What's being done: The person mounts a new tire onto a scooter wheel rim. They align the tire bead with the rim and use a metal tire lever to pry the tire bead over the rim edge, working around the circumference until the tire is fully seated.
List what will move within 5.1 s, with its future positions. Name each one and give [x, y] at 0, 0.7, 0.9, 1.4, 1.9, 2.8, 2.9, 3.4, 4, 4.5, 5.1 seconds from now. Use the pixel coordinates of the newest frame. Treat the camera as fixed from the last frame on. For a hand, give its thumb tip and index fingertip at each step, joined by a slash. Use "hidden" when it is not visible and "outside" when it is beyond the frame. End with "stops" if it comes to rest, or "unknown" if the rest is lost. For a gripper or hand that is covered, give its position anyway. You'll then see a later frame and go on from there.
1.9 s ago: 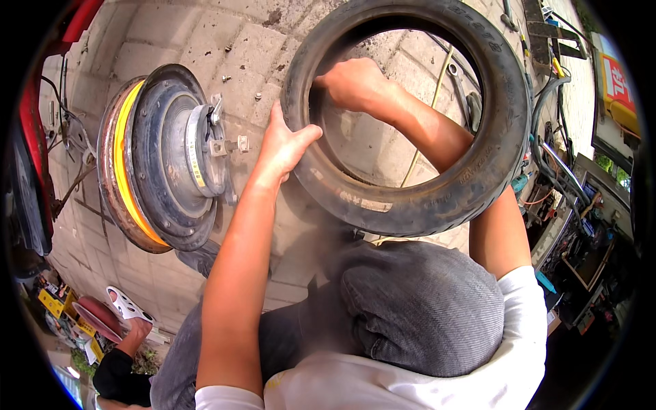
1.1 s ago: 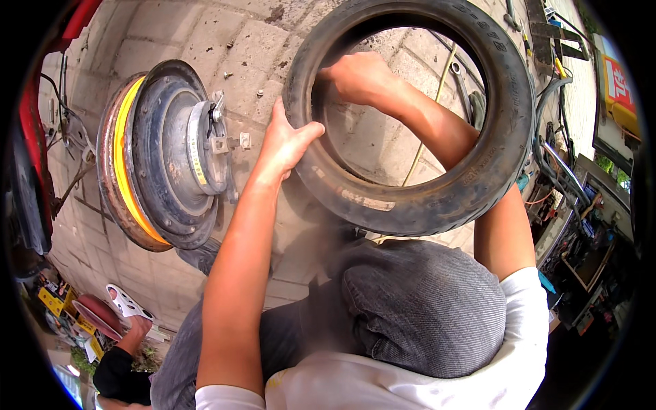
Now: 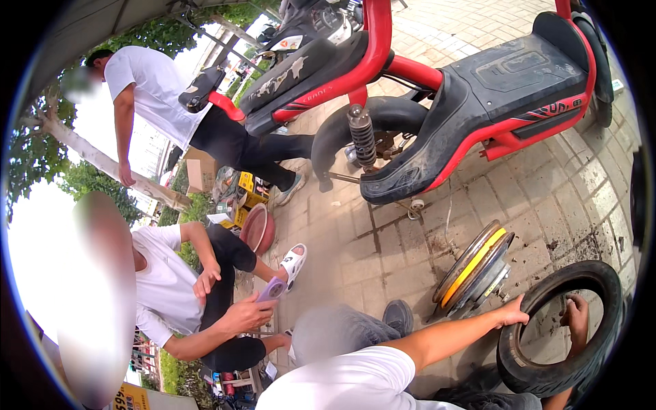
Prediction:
black rubber scooter tire: [561, 328] [568, 322] [571, 308] [567, 327] [566, 333] [571, 305] [576, 305] [582, 316] [584, 305] [582, 328] [573, 326]
left hand: [526, 322]/[524, 294] [523, 317]/[512, 296] [528, 323]/[512, 309] [521, 328]/[515, 318] [518, 328]/[514, 318] [543, 293]/[552, 247] [545, 296]/[556, 253] [548, 305]/[570, 268] [547, 290]/[551, 256] [535, 317]/[530, 309] [526, 323]/[522, 321]

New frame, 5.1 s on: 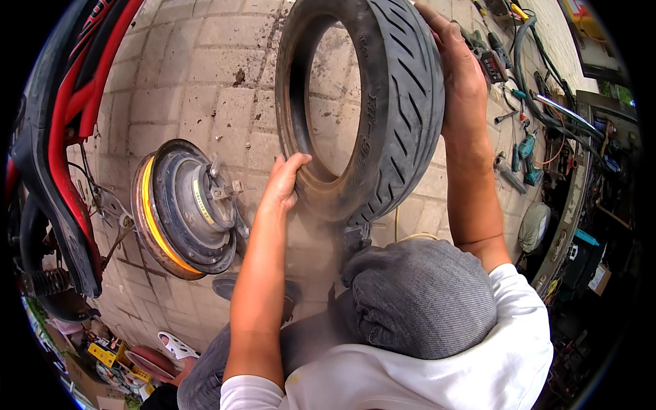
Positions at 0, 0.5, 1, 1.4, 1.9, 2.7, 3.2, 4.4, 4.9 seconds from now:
black rubber scooter tire: [359, 106] [368, 117] [250, 124] [241, 146] [252, 125] [245, 133] [244, 134] [265, 150] [266, 153]
left hand: [307, 154]/[303, 153] [305, 161]/[299, 153] [306, 178]/[316, 172] [315, 177]/[321, 173] [313, 171]/[316, 167] [310, 172]/[309, 164] [313, 169]/[315, 164] [273, 154]/[218, 74] [281, 153]/[217, 81]
right hand: [446, 29]/[420, 7] [373, 72]/[356, 69] [315, 140]/[321, 121] [321, 137]/[324, 118] [325, 135]/[327, 116] [336, 159]/[326, 145] [341, 154]/[325, 149] [328, 160]/[322, 150] [317, 132]/[320, 117]

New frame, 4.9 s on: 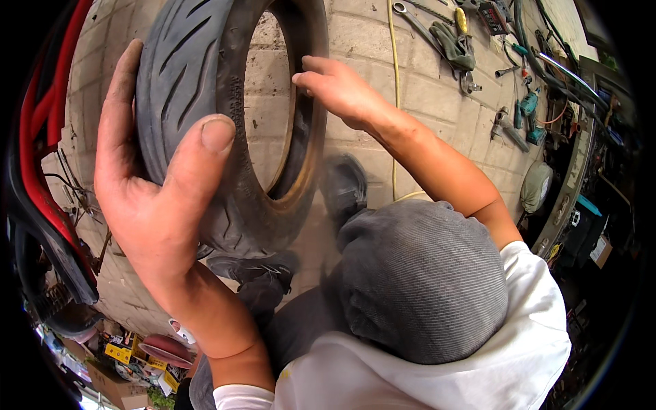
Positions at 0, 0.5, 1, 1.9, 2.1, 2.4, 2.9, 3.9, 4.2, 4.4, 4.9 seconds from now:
black rubber scooter tire: [232, 118] [237, 114] [240, 121] [209, 114] [242, 91] [237, 95] [237, 101] [250, 109] [246, 114] [244, 108] [244, 82]
left hand: [220, 117]/[151, 46] [241, 127]/[158, 52] [248, 125]/[162, 51] [213, 245]/[52, 128] [244, 124]/[146, 52] [237, 105]/[149, 42] [250, 118]/[152, 45] [270, 153]/[153, 53] [259, 158]/[140, 66] [263, 164]/[133, 75] [245, 116]/[135, 69]
right hand: [296, 87]/[300, 70] [266, 126]/[275, 127] [269, 87]/[308, 65] [309, 4]/outside outside [291, 39]/[313, 26] [270, 95]/[290, 96] [336, 112]/[328, 105] [345, 30]/outside [330, 33]/outside outside

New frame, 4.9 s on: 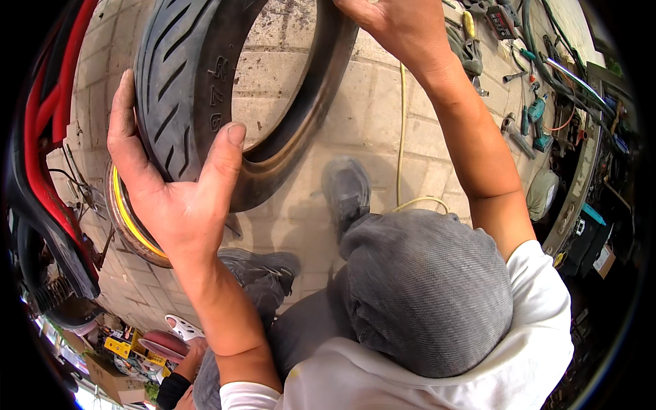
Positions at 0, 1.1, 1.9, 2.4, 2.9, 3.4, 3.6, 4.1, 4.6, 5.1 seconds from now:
black rubber scooter tire: [244, 87] [266, 84] [270, 90] [275, 86] [261, 46] [274, 51] [273, 60] [267, 70] [256, 69] [252, 66]
left hand: [244, 122]/[135, 74] [266, 179]/[141, 107] [280, 183]/[148, 104] [280, 178]/[152, 103] [263, 178]/[105, 103] [261, 154]/[149, 108] [256, 157]/[143, 107] [257, 166]/[138, 119] [245, 152]/[131, 106] [246, 146]/[131, 98]
right hand: outside [311, 130]/[312, 131] [334, 92]/[328, 90] [375, 50]/[385, 36] outside [342, 77]/[343, 60] [333, 70]/[332, 64] [305, 119]/[287, 117] [317, 97]/[296, 99] [305, 105]/[287, 106]

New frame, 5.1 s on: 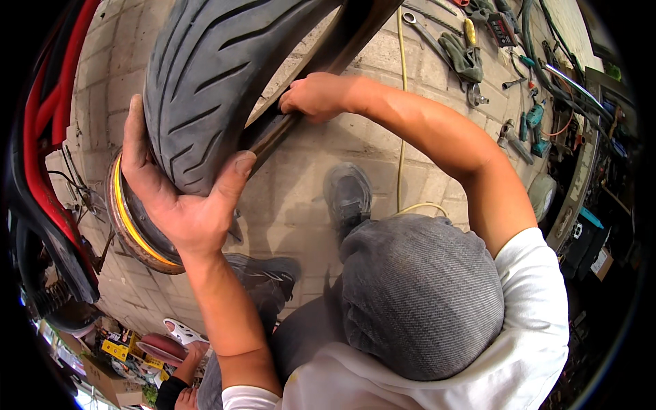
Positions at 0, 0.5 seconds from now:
right hand: [307, 112]/[289, 113] [299, 129]/[274, 127]

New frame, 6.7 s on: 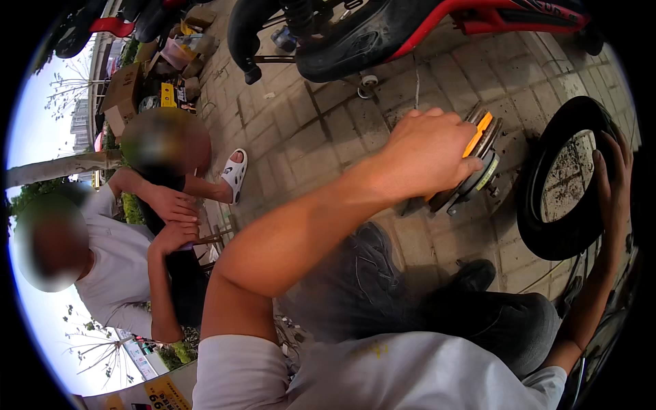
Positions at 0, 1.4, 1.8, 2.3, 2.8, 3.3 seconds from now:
black rubber scooter tire: [569, 178] [573, 180] [572, 184] [571, 193] [568, 207] [562, 211]
metal wheel rim with hub motor and yellow band: [466, 164] [463, 161] [460, 161] [453, 164] [454, 167] [451, 172]
left hand: [471, 166]/[458, 135] [474, 165]/[464, 107] [474, 160]/[451, 122] [465, 165]/[444, 121] [464, 163]/[445, 122] [459, 172]/[444, 129]
right hand: [596, 147]/[604, 124] [586, 146]/[599, 154] [586, 151]/[600, 155] [593, 159]/[597, 156] [598, 170]/[596, 167] [590, 172]/[589, 166]

